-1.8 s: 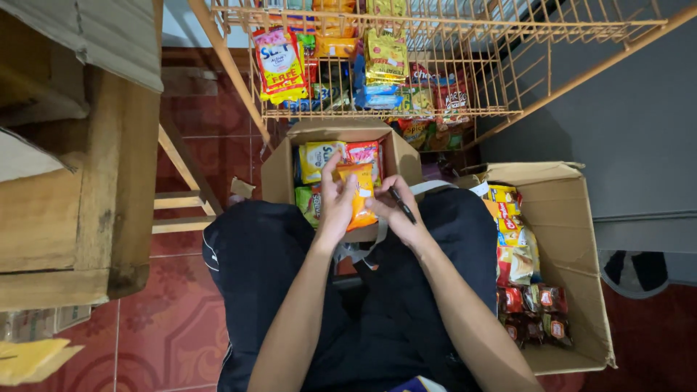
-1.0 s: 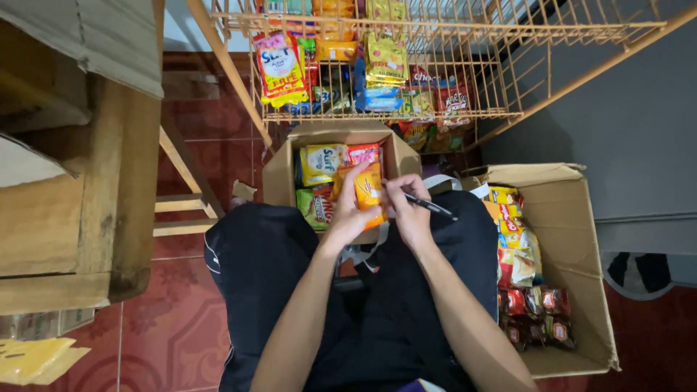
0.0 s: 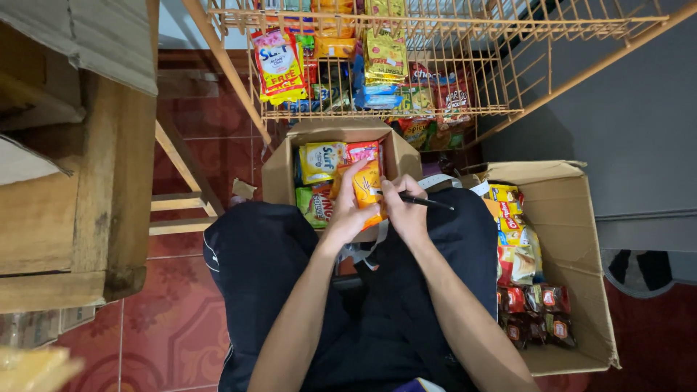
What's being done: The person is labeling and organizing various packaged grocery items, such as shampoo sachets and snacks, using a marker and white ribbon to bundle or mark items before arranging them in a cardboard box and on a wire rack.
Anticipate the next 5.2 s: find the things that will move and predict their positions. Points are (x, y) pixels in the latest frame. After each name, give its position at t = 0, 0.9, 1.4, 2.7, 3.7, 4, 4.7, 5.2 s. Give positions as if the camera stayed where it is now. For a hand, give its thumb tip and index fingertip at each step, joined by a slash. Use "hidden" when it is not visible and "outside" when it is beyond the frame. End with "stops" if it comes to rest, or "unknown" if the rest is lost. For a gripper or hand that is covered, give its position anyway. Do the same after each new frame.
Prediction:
strip of orange sachets: (366, 191) (366, 199) (364, 197) (348, 187) (348, 189) (349, 185) (333, 161) (340, 165)
black marker pen: (423, 201) (420, 194) (422, 200) (391, 200) (405, 211) (401, 218) (392, 215) (378, 214)
white ribbon of labels: (435, 180) (435, 180) (370, 267) (417, 186) stops
left hand: (379, 209)/(364, 161) (376, 203)/(365, 159) (374, 187)/(359, 150) (357, 190)/(351, 127) (308, 169)/(303, 156) (322, 174)/(323, 164) (304, 137)/(326, 128) (314, 129)/(342, 127)
right hand: (385, 182)/(394, 197) (405, 176)/(396, 179) (377, 199)/(387, 189) (353, 207)/(350, 189) (368, 199)/(377, 188) (363, 207)/(371, 193) (361, 200)/(370, 189) (339, 218)/(343, 192)

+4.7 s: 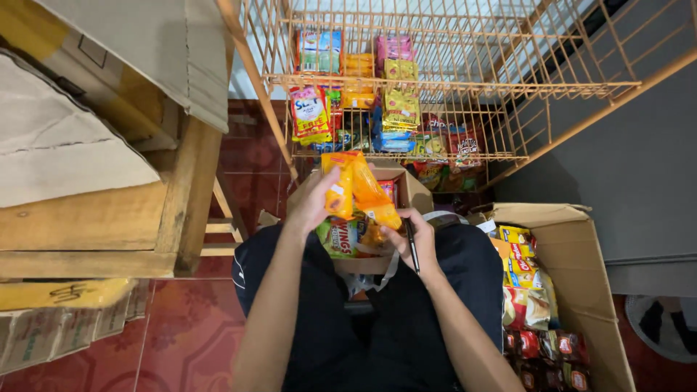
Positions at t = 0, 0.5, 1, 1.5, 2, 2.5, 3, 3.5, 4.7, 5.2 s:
strip of orange sachets: (359, 192) (366, 195) (368, 214) (384, 231) (389, 236) (383, 231) (369, 219) (376, 230) (341, 199) (353, 200)
black marker pen: (412, 244) (398, 243) (437, 213) (436, 214) (429, 213) (422, 211) (414, 229) (395, 231) (401, 234) (419, 215)
left hand: (336, 169)/(355, 162) (345, 161)/(369, 162) (321, 179)/(345, 184) (371, 209)/(383, 209) (376, 214)/(387, 204) (367, 211)/(378, 198) (338, 200)/(357, 197) (357, 204)/(380, 215) (296, 194)/(329, 180) (301, 193)/(344, 175)
right hand: (382, 229)/(392, 219) (362, 244)/(366, 221) (408, 208)/(399, 205) (407, 211)/(390, 203) (415, 218)/(400, 203) (409, 211)/(420, 204) (389, 222)/(396, 214) (376, 234)/(392, 215) (383, 233)/(406, 221) (404, 210)/(427, 211)

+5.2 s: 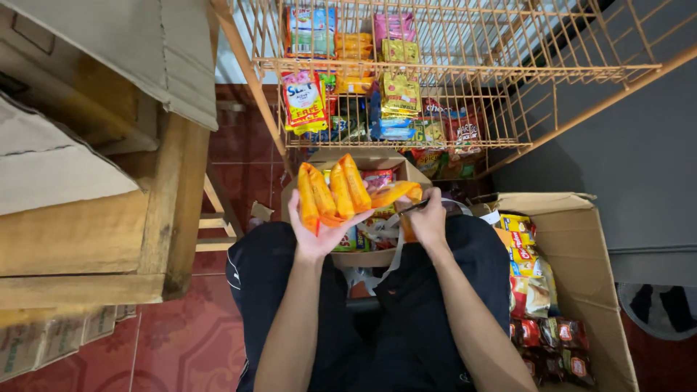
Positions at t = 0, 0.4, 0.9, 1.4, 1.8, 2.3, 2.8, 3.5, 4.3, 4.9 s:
strip of orange sachets: (346, 193) (365, 197) (373, 199) (375, 189) (385, 187) (383, 163) (367, 133) (352, 120) (359, 111) (359, 115)
black marker pen: (415, 206) (428, 200) (435, 198) (414, 181) (424, 178) (422, 154) (390, 111) (346, 97) (360, 96) (364, 109)
left hand: (291, 189)/(337, 168) (315, 196)/(341, 187) (332, 200)/(355, 184) (332, 196)/(366, 181) (343, 198)/(372, 182) (344, 180)/(344, 168) (371, 152)/(346, 149) (355, 132)/(337, 137) (373, 133)/(337, 130) (370, 139)/(342, 128)
right hand: (399, 201)/(423, 202) (415, 191)/(425, 197) (417, 189)/(423, 191) (409, 183)/(419, 184) (407, 183)/(419, 180) (401, 158)/(425, 151) (375, 126)/(397, 106) (351, 104)/(358, 73) (376, 89)/(374, 65) (379, 105)/(377, 86)

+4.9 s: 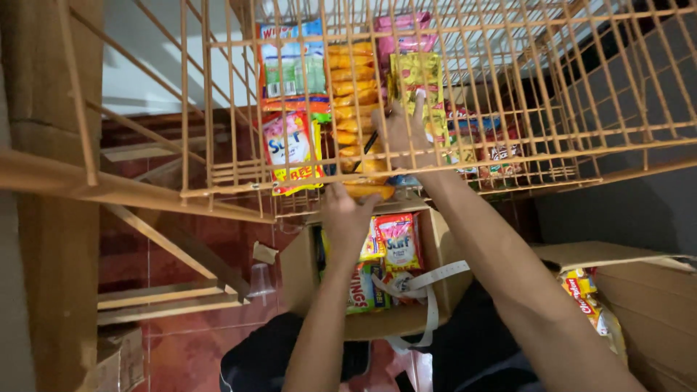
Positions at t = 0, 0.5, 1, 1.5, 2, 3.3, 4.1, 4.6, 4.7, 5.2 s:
black marker pen: (367, 149) (357, 169) (351, 173) (354, 175) (377, 202) (392, 295) (366, 258) (358, 252) (352, 251) (329, 248)
yellow Surf sachet: (370, 240) (370, 240) (370, 240) (370, 240) (370, 240) (370, 240) (370, 240) (370, 240) (345, 241) (355, 242)
left hand: (377, 195)/(340, 182) (360, 169)/(335, 144) (359, 172)/(329, 138) (366, 181)/(332, 143) (368, 183)/(336, 155) (397, 308)/(387, 286) (363, 274)/(363, 265) (360, 269)/(363, 262) (356, 265)/(360, 258) (335, 256)/(341, 253)
right hand: (386, 142)/(382, 119) (382, 144)/(382, 124) (363, 163)/(380, 124) (370, 164)/(377, 131) (391, 199)/(394, 172) (402, 296)/(408, 279) (379, 246)/(393, 235) (364, 252)/(372, 233) (362, 247)/(373, 238) (375, 236)/(377, 237)

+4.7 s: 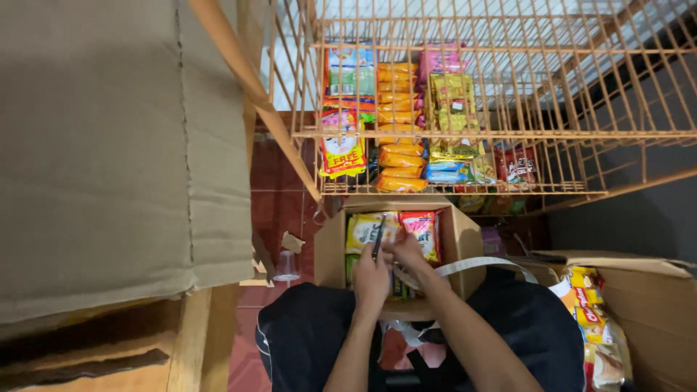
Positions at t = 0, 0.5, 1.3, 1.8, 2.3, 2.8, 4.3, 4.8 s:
black marker pen: (378, 238) (358, 233) (333, 231) (370, 235) (372, 244) (389, 246) (372, 245) (405, 271)
white ribbon of labels: (464, 264) (464, 264) (464, 264) (464, 264) (464, 264) (485, 274) (455, 284) (439, 290)
yellow Surf sachet: (370, 231) (381, 229) (430, 259) (400, 271) (388, 280) (391, 281) (399, 283) (394, 279)
left hand: (381, 251)/(385, 246) (364, 240)/(369, 239) (341, 237)/(368, 240) (397, 261)/(382, 257) (377, 271)/(375, 259) (377, 276)/(396, 261) (383, 259)/(391, 263) (405, 275)/(405, 268)
right hand: (383, 242)/(393, 235) (397, 231)/(398, 232) (439, 204)/(432, 201) (404, 232)/(402, 226) (426, 285)/(427, 275) (440, 294)/(432, 288) (472, 254)/(471, 248) (455, 273)/(459, 266)

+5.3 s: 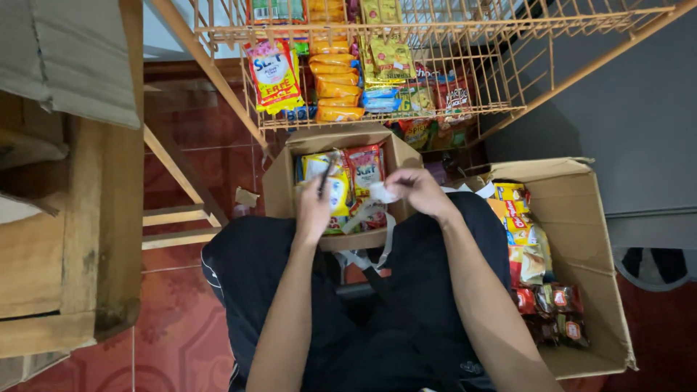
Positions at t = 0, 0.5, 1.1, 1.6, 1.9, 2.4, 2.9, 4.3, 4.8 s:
black marker pen: (326, 177) (365, 191) (361, 187) (349, 180) (350, 177) (351, 179) (353, 181) (370, 189) (345, 178)
white ribbon of labels: (380, 194) (387, 186) (379, 185) (388, 176) (373, 177) (370, 173) (378, 169) (382, 176) (364, 182)
yellow Surf sachet: (332, 191) (359, 210) (360, 212) (356, 207) (353, 208) (358, 207) (365, 202) (362, 211) (357, 204)
left hand: (326, 180)/(331, 169) (375, 208)/(372, 210) (369, 202)/(365, 207) (358, 191)/(355, 188) (358, 186)/(358, 190) (359, 186)/(366, 185) (364, 189)/(369, 179) (378, 199)/(379, 188) (355, 186)/(351, 189)
right hand: (390, 184)/(388, 182) (393, 177)/(392, 176) (408, 170)/(409, 158) (369, 215)/(377, 205) (367, 204)/(375, 193) (379, 183)/(374, 188) (385, 178)/(381, 179) (408, 161)/(394, 164) (379, 194)/(378, 184)

